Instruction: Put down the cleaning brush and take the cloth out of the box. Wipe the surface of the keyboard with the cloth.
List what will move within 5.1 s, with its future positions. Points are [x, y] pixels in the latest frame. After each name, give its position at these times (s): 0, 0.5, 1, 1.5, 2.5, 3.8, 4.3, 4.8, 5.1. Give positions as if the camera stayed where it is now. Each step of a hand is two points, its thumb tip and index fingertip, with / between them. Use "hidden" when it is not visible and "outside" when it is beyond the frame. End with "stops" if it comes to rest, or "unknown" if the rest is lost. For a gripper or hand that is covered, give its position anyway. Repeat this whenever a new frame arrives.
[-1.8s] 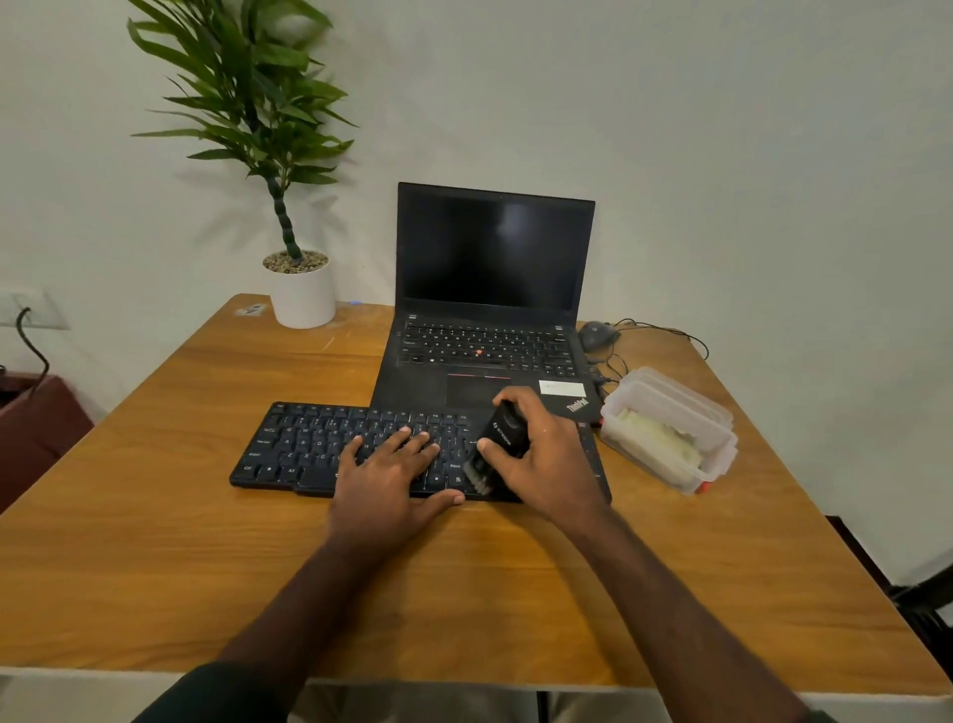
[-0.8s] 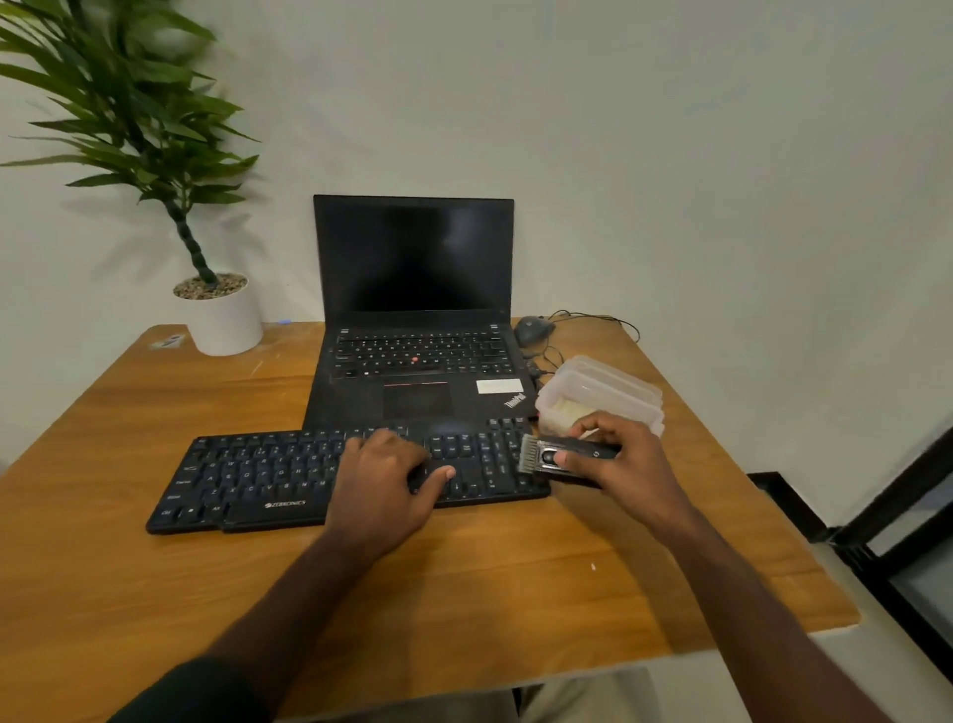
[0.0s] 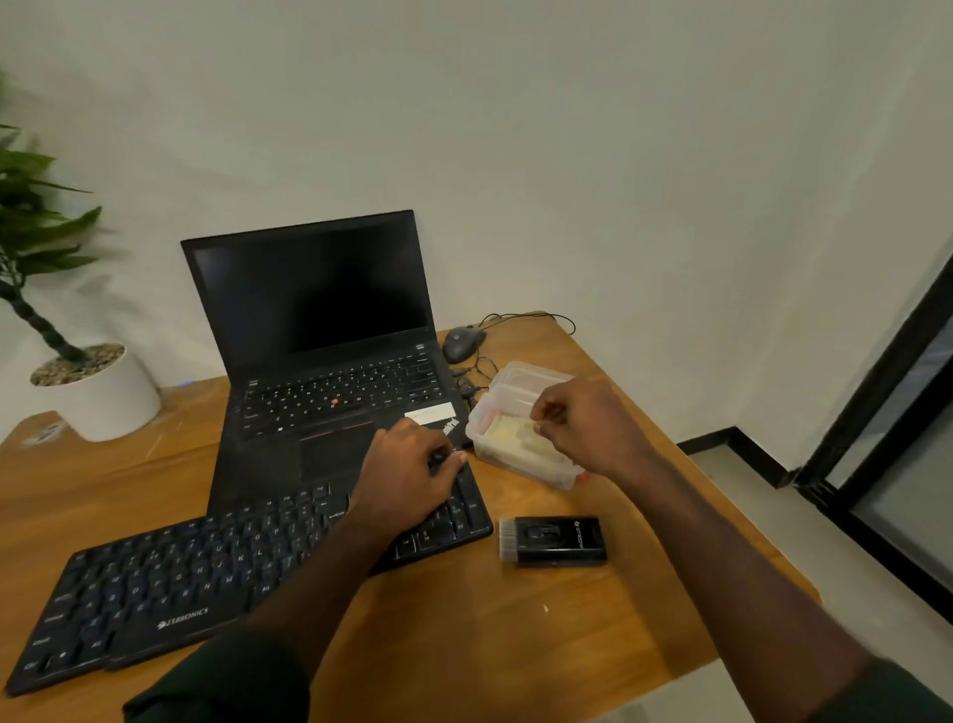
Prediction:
pale yellow cloth: [520, 440] [501, 433] [471, 401] [293, 503] [218, 483] [75, 488] [34, 587] [47, 514] [51, 589]
black external keyboard: [268, 564] [268, 564] [268, 564] [268, 564] [268, 564] [296, 553] [306, 556] [306, 552] [313, 551]
left hand: [467, 451]/[454, 455] [474, 429]/[466, 431] [446, 387]/[460, 410] [305, 455]/[324, 439] [226, 525]/[217, 516] [25, 702]/[31, 613] [89, 679]/[38, 589] [96, 681]/[40, 586] [99, 678]/[41, 594]
right hand: [536, 425]/[531, 417] [520, 445]/[509, 436] [477, 395]/[477, 384] [291, 461]/[289, 458] [255, 460]/[244, 452] [123, 482]/[103, 455] [90, 565]/[48, 548] [90, 511]/[61, 502] [123, 551]/[47, 572]

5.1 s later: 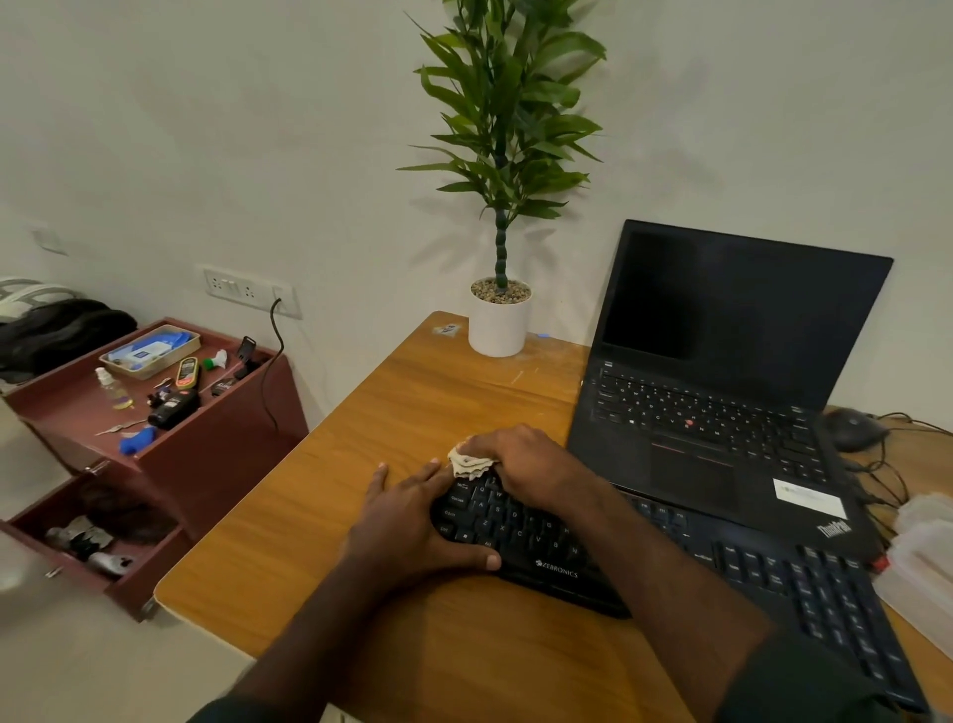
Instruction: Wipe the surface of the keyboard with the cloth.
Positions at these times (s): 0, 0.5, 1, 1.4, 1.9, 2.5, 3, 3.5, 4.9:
pale yellow cloth: [471, 462] [518, 440] [496, 458] [481, 459] [513, 426] [513, 432] [523, 476] [599, 457] [556, 446]
left hand: [498, 560]/[452, 457] [498, 560]/[457, 452] [497, 562]/[458, 448] [498, 561]/[458, 449] [496, 561]/[457, 449] [498, 559]/[458, 450] [496, 561]/[460, 450] [498, 558]/[461, 451] [548, 565]/[497, 450]
right hand: [508, 461]/[459, 443] [541, 430]/[505, 431] [506, 450]/[485, 452] [488, 453]/[475, 459] [527, 418]/[500, 432] [526, 423]/[494, 437] [560, 466]/[512, 462] [625, 447]/[587, 452] [573, 441]/[540, 421]

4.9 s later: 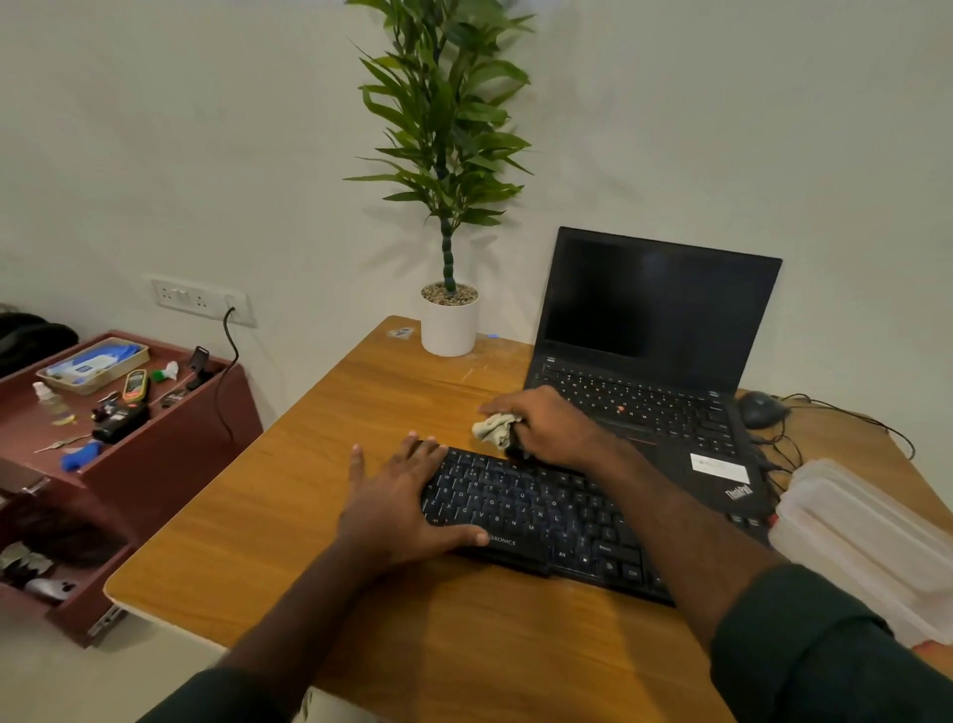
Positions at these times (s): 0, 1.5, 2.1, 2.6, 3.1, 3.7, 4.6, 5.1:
pale yellow cloth: [497, 431] [660, 498] [673, 512] [611, 499] [618, 507] [616, 504] [746, 558] [679, 533]
black external keyboard: [584, 529] [551, 526] [543, 520] [530, 523] stops
left hand: [485, 533]/[443, 438] [473, 536]/[437, 448] [568, 576]/[538, 458] [551, 579]/[525, 460] stops
right hand: [512, 425]/[482, 409] [682, 492]/[641, 484] [700, 519]/[657, 499] [642, 507]/[596, 482] [652, 514]/[602, 482] [646, 511]/[599, 486] [772, 564]/[724, 536] [709, 558]/[661, 518]

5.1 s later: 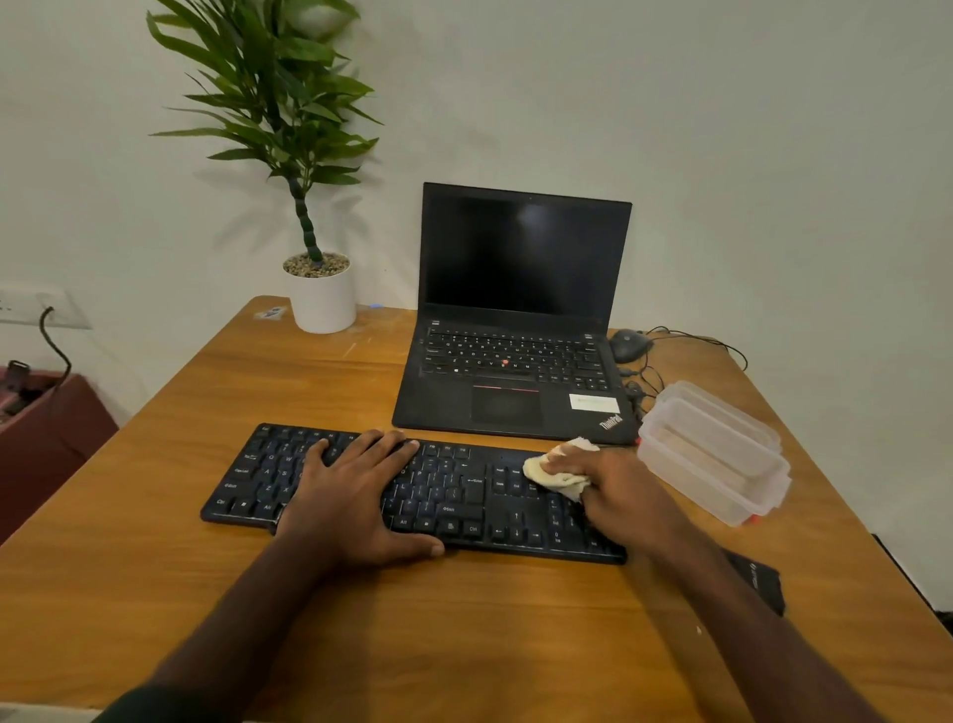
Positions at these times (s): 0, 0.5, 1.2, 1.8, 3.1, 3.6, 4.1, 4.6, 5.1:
pale yellow cloth: [558, 470] [497, 453] [419, 437] [271, 449] [306, 464] [290, 452] [367, 464] [350, 445] [406, 458]
black external keyboard: [414, 490] [419, 490] [444, 488] stops
left hand: [444, 542]/[414, 431] [454, 539]/[418, 431] [291, 518]/[258, 432] [291, 522]/[252, 443] [296, 523]/[255, 434] [298, 520]/[258, 432] stops
right hand: [585, 486]/[542, 459] [513, 453]/[487, 428] [424, 416]/[414, 407] [286, 454]/[263, 419] [317, 472]/[290, 476] [318, 456]/[285, 425] [375, 467]/[350, 465] [360, 458]/[333, 422] [411, 459]/[388, 464]

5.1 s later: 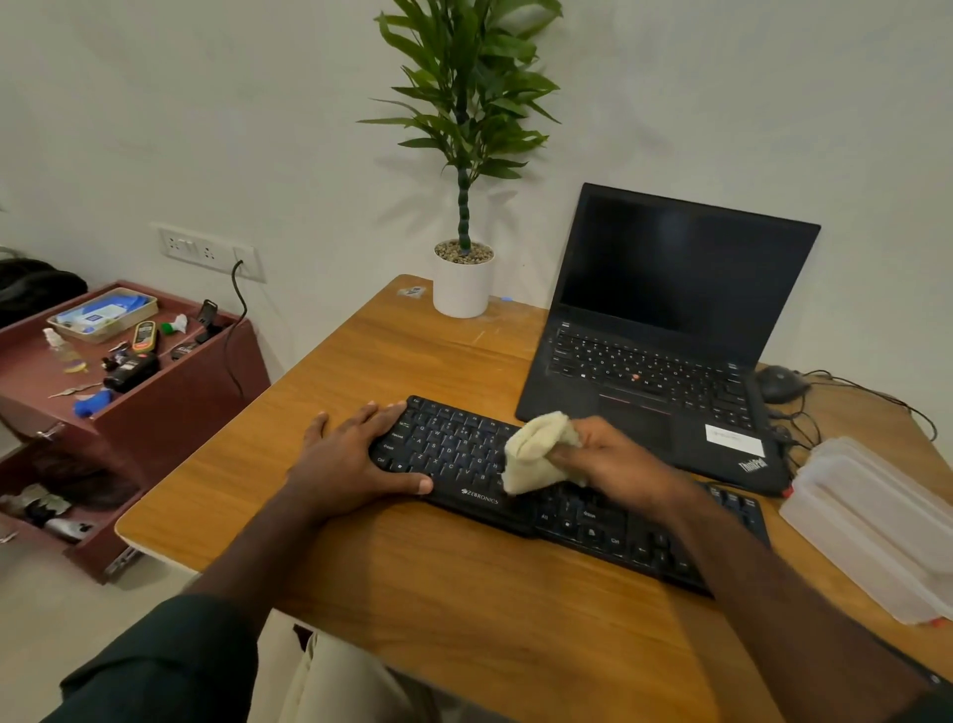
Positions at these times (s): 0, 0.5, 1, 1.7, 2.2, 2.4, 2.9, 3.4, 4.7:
pale yellow cloth: [538, 452] [487, 450] [584, 444] [551, 489] [640, 445] [662, 413] [565, 499] [591, 463] [551, 485]
black external keyboard: [566, 492] [566, 496] [563, 490] [570, 501] [581, 508] [571, 507] [566, 501] [566, 489] [561, 488]
left hand: [427, 480]/[401, 396] [429, 483]/[402, 396] [429, 483]/[401, 397] [431, 490]/[404, 402] [464, 523]/[444, 402] [536, 557]/[522, 431] [549, 547]/[520, 432] [550, 534]/[514, 426] [550, 532]/[512, 423]
right hand: [542, 454]/[520, 454] [494, 475]/[465, 427] [587, 429]/[568, 422] [550, 500]/[524, 491] [648, 434]/[648, 405] [672, 435]/[681, 384] [563, 513]/[540, 495] [595, 479]/[576, 436] [554, 497]/[533, 479]

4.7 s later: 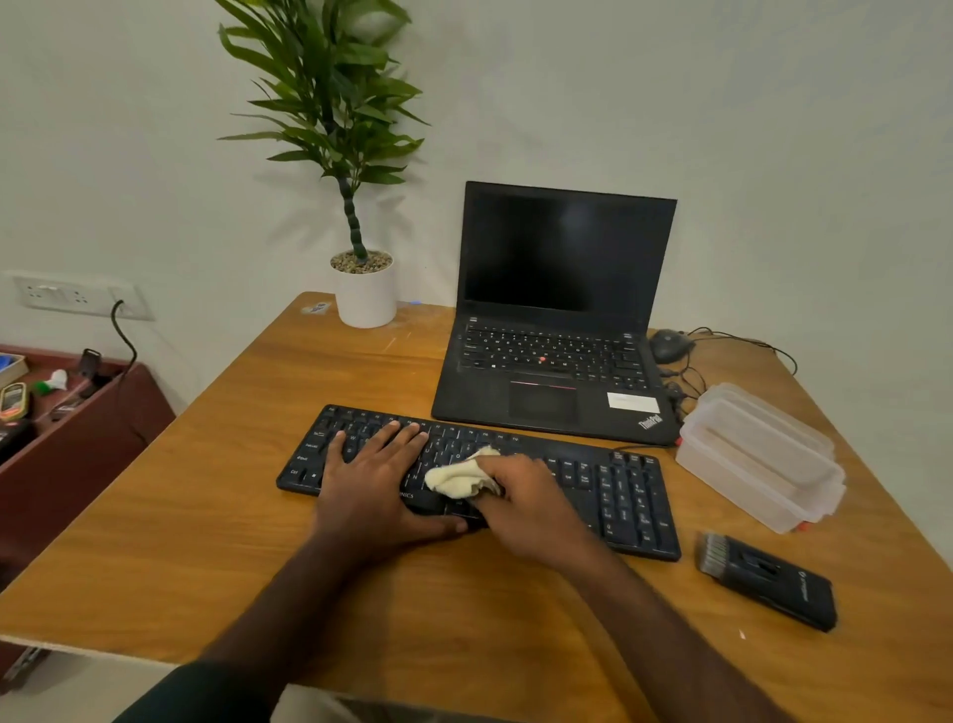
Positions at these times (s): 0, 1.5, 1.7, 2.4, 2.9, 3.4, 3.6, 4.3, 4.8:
pale yellow cloth: [463, 476] [550, 447] [552, 449] [557, 499] [551, 450] [616, 432] [618, 409] [603, 482] [578, 450]
left hand: [468, 521]/[424, 423] [493, 513]/[453, 425] [493, 515]/[453, 425] [493, 515]/[453, 424] [489, 509]/[452, 419] [489, 509]/[451, 422] [512, 515]/[474, 415] [531, 517]/[497, 415] [529, 516]/[494, 420]
right hand: [467, 487]/[446, 474] [572, 436]/[531, 432] [575, 435]/[532, 430] [573, 483]/[534, 497] [571, 446]/[545, 416] [627, 420]/[616, 400] [636, 416]/[609, 384] [621, 470]/[578, 473] [578, 424]/[563, 410]

